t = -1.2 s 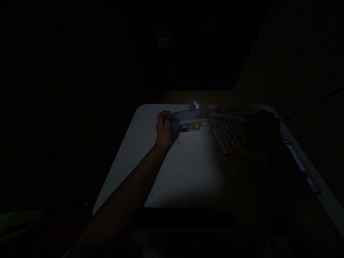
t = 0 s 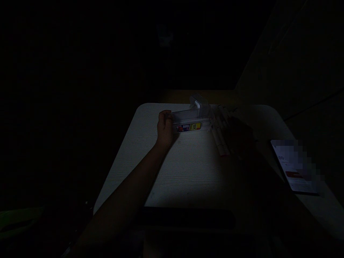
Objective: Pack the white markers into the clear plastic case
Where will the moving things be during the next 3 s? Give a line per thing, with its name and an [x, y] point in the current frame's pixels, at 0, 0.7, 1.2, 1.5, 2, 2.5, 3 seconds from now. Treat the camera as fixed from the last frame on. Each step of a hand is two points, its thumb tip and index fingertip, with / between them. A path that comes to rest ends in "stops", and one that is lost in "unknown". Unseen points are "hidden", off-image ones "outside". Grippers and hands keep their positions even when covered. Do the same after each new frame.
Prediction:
right hand: [226, 127]/[228, 119] [224, 127]/[226, 122] [221, 129]/[224, 120] [220, 131]/[218, 120] [215, 132]/[210, 128] [213, 131]/[211, 131] [215, 131]/[213, 129]

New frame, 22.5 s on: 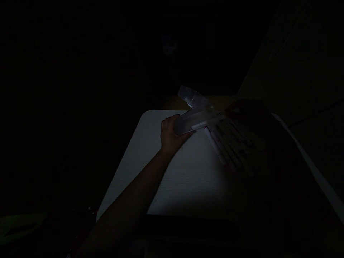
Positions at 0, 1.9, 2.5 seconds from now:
white marker: [209, 122] [200, 125] [198, 126]
right hand: [227, 112]/[225, 113] [219, 118]/[215, 119] [221, 117]/[214, 118]

